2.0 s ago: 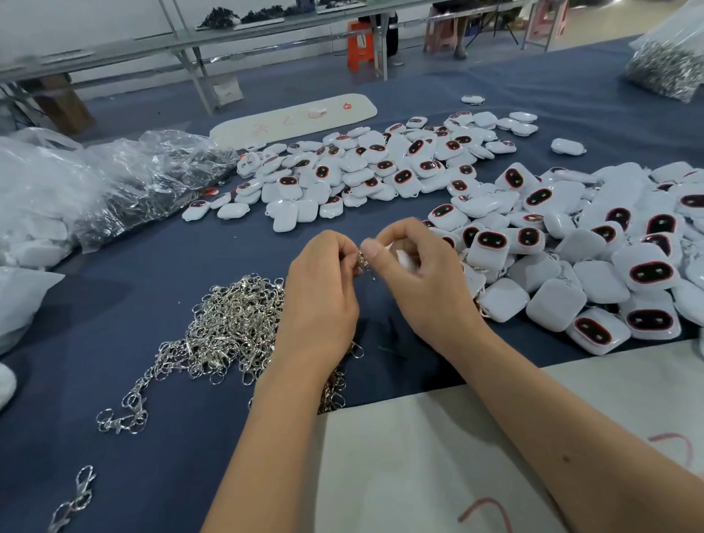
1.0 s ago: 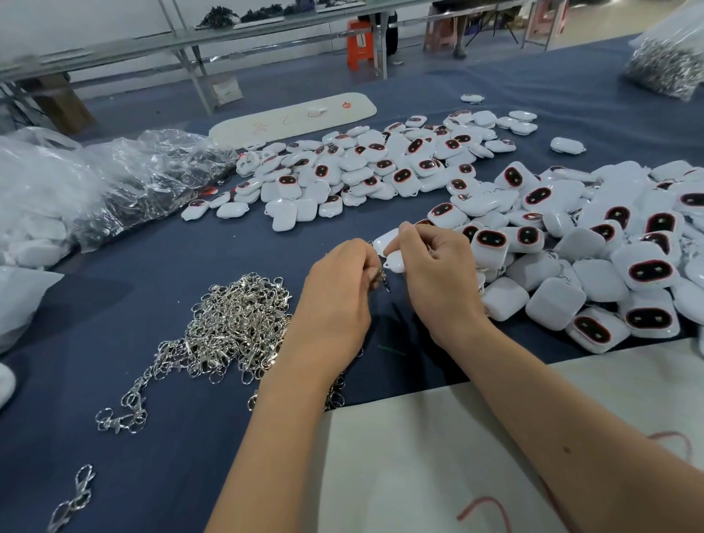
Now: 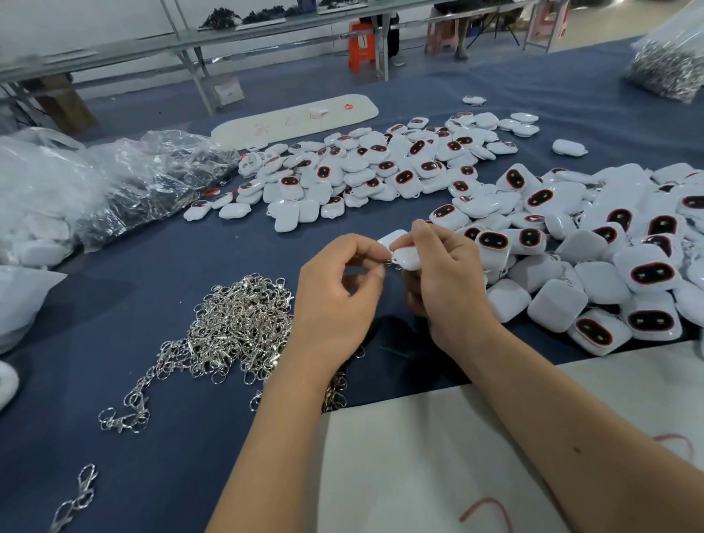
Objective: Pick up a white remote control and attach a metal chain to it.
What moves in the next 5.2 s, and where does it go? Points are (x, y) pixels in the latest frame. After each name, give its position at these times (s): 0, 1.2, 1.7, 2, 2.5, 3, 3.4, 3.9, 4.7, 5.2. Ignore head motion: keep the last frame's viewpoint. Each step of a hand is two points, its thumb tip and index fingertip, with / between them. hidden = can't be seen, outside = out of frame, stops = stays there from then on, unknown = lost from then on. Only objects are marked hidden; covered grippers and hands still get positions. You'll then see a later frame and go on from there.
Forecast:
white remote with black and red button panel: (408, 258) (392, 245) (381, 246) (385, 250) (382, 238) (379, 247) (383, 250) (381, 239) (380, 249) (394, 275)
silver metal keychain clasp: (393, 265) (375, 269) (354, 256) (363, 254) (363, 255) (350, 250) (355, 252) (360, 253) (384, 283) (398, 300)
left hand: (375, 267)/(388, 261) (368, 258)/(371, 256) (345, 259)/(352, 259) (342, 271)/(358, 272) (354, 258)/(359, 252) (340, 253)/(347, 248) (342, 267)/(358, 265) (346, 252)/(356, 246) (345, 266)/(352, 272) (381, 285)/(383, 257)
right hand: (414, 221)/(391, 250) (397, 225)/(384, 227) (371, 253)/(372, 237) (370, 259)/(374, 243) (376, 248)/(371, 223) (372, 253)/(371, 238) (373, 254)/(372, 242) (379, 247)/(368, 227) (375, 248)/(371, 239) (440, 197)/(434, 203)

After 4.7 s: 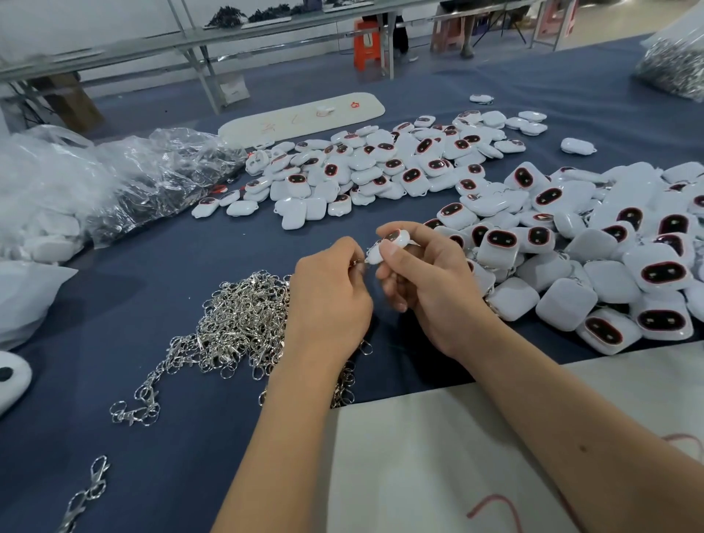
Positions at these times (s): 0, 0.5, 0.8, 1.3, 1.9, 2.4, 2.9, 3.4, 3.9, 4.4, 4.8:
white remote with black and red button panel: (388, 246) (401, 273) (397, 279) (394, 285) (342, 266) (349, 266) (402, 263) (405, 259) hidden hidden hidden
silver metal keychain clasp: (392, 280) (406, 297) (407, 295) (409, 295) (367, 276) (330, 259) hidden hidden hidden hidden hidden
white remote with black and red button panel: hidden hidden hidden hidden hidden hidden hidden (363, 311) (386, 277) (402, 265) (405, 264)
left hand: (353, 264)/(360, 269) (388, 283)/(390, 255) (385, 288)/(389, 265) (363, 292)/(378, 291) (304, 260)/(310, 255) (309, 249)/(312, 248) (377, 266)/(392, 247) (304, 270)/(322, 263) (362, 263)/(370, 264) (356, 289)/(370, 279) (357, 278)/(360, 280)
right hand: (383, 246)/(379, 236) (449, 195)/(443, 201) (457, 188)/(463, 174) (448, 218)/(443, 209) (362, 268)/(356, 246) (385, 254)/(394, 240) (410, 174)/(408, 184) (333, 351)/(345, 316) (359, 284)/(365, 273) (379, 272)/(375, 267) (382, 273)/(380, 265)

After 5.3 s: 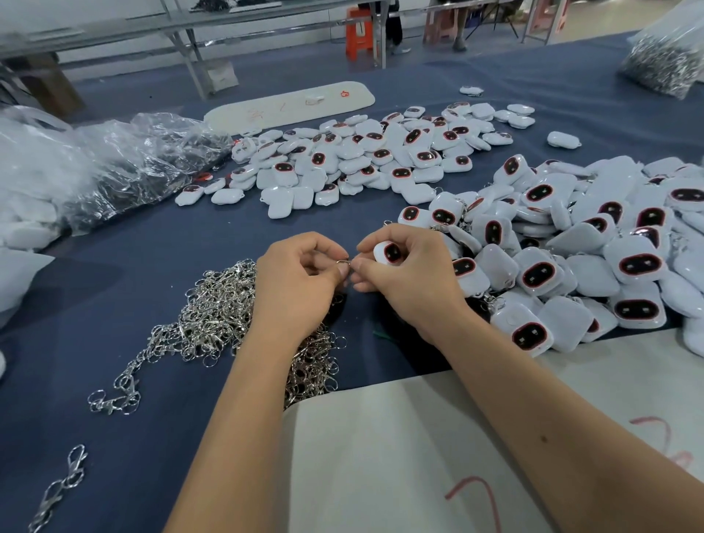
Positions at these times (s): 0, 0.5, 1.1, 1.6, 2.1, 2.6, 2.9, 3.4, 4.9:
white remote with black and red button panel: (389, 253) (386, 257) (386, 255) (387, 254) (389, 251) (395, 248) (395, 246) (394, 247) (392, 231)
silver metal keychain clasp: (345, 262) (339, 250) (353, 270) (351, 265) (357, 261) (355, 248) (355, 243) (355, 244) (367, 266)
left hand: (340, 271)/(346, 261) (329, 249)/(322, 238) (345, 258)/(348, 260) (343, 248)/(347, 252) (345, 251)/(350, 255) (346, 254)/(353, 252) (340, 251)/(350, 249) (338, 248)/(352, 251) (345, 256)/(357, 266)
right hand: (360, 262)/(361, 254) (356, 258)/(350, 247) (360, 258)/(360, 236) (356, 248)/(352, 252) (360, 246)/(354, 248) (362, 242)/(357, 247) (362, 242)/(357, 248) (362, 244)/(356, 250) (380, 221)/(388, 219)

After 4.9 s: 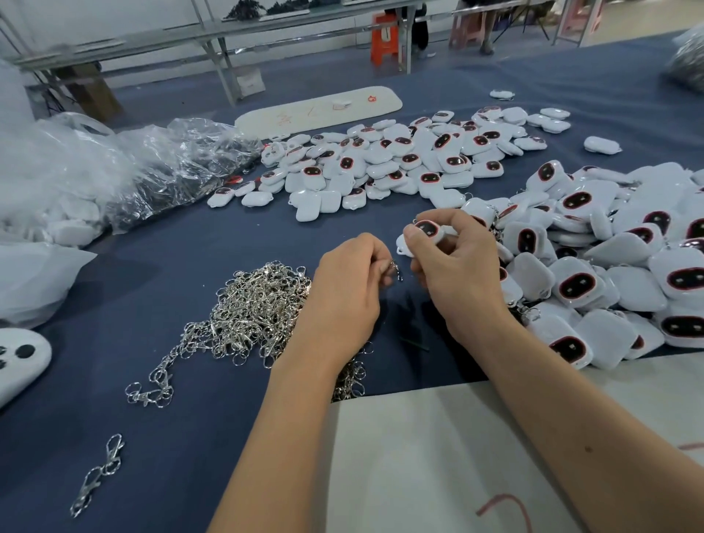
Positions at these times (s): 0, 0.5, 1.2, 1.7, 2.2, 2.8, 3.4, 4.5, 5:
white remote with black and red button panel: (421, 236) (417, 239) (416, 243) (408, 245) (414, 247) (423, 240) (432, 253) (411, 267) (414, 262)
silver metal keychain clasp: (396, 271) (388, 269) (389, 278) (391, 282) (388, 273) (404, 309) hidden (376, 255) (377, 266)
left hand: (374, 260)/(386, 271) (369, 258)/(379, 267) (371, 262)/(381, 272) (367, 267)/(372, 270) (370, 264)/(380, 254) (377, 263)/(384, 261) (384, 272)/(382, 280) (363, 252)/(373, 256) (367, 255)/(375, 261)
right hand: (409, 226)/(417, 224) (404, 232)/(417, 227) (402, 235)/(418, 231) (388, 247)/(404, 235) (395, 239)/(417, 240) (409, 229)/(423, 229) (425, 236)/(412, 228) (385, 253)/(381, 261) (389, 253)/(381, 261)

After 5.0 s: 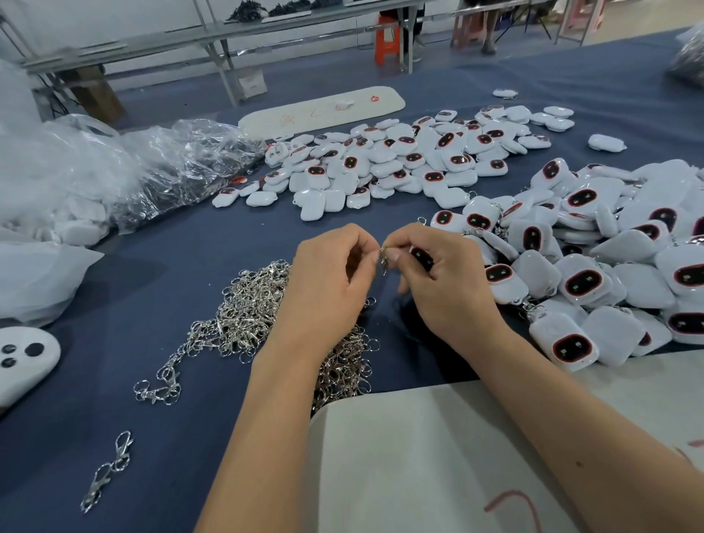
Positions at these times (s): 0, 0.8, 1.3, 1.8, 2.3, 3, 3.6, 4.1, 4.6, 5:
white remote with black and red button panel: (419, 259) (425, 256) (427, 247) (428, 238) (429, 243) (424, 247) (419, 248) (409, 244) (423, 239) (416, 237)
silver metal keychain clasp: (383, 264) (388, 257) (383, 264) (384, 262) (402, 272) (402, 282) (396, 264) (393, 290) (395, 274) (393, 260)
left hand: (372, 253)/(380, 259) (374, 255)/(385, 257) (370, 256)/(377, 264) (367, 251)/(377, 259) (385, 262)/(395, 272) (382, 274)/(395, 274) (386, 261)/(396, 256) (387, 272)/(386, 280) (394, 257)/(398, 257) (380, 252)/(388, 243)
right hand: (394, 251)/(386, 259) (398, 250)/(391, 256) (396, 248)/(390, 256) (418, 236)/(414, 216) (420, 234)/(412, 217) (417, 238)/(411, 231) (416, 243)/(415, 230) (398, 245)/(391, 223) (408, 230)/(410, 215) (408, 240)/(409, 214)

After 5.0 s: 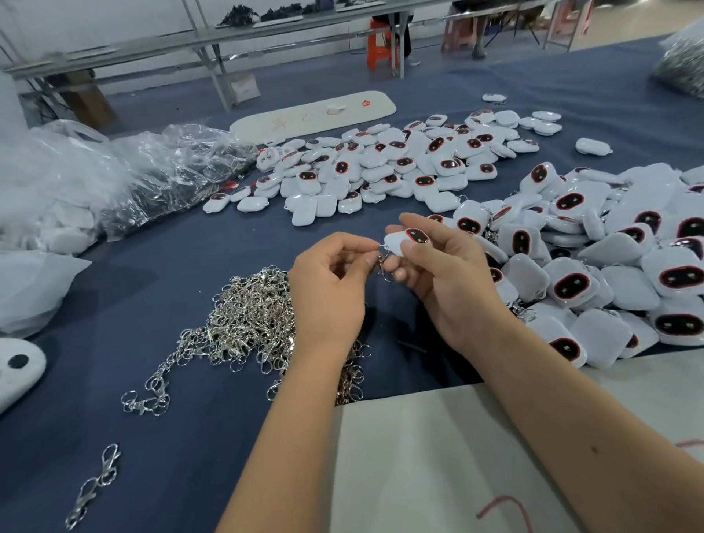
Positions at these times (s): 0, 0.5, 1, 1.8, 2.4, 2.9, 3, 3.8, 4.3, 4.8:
silver metal keychain clasp: (384, 265) (376, 281) (382, 260) (364, 275) (374, 265) (378, 252) hidden hidden hidden hidden
silver metal keychain clasp: hidden hidden hidden hidden hidden hidden hidden (363, 310) (373, 290) hidden
left hand: (371, 257)/(378, 249) (373, 263)/(382, 259) (371, 251)/(381, 255) (374, 270)/(386, 270) (370, 266)/(356, 249) (368, 254)/(377, 258) (364, 260)/(376, 265) (364, 317)/(345, 301) (364, 287)/(363, 291) (332, 257)/(347, 255)
right hand: (398, 245)/(399, 219) (392, 238)/(397, 230) (404, 229)/(399, 219) (390, 241)/(396, 230) (384, 245)/(388, 231) (402, 233)/(397, 221) (391, 237)/(394, 224) (427, 205)/(426, 189) (425, 208)/(422, 184) (369, 202)/(382, 190)

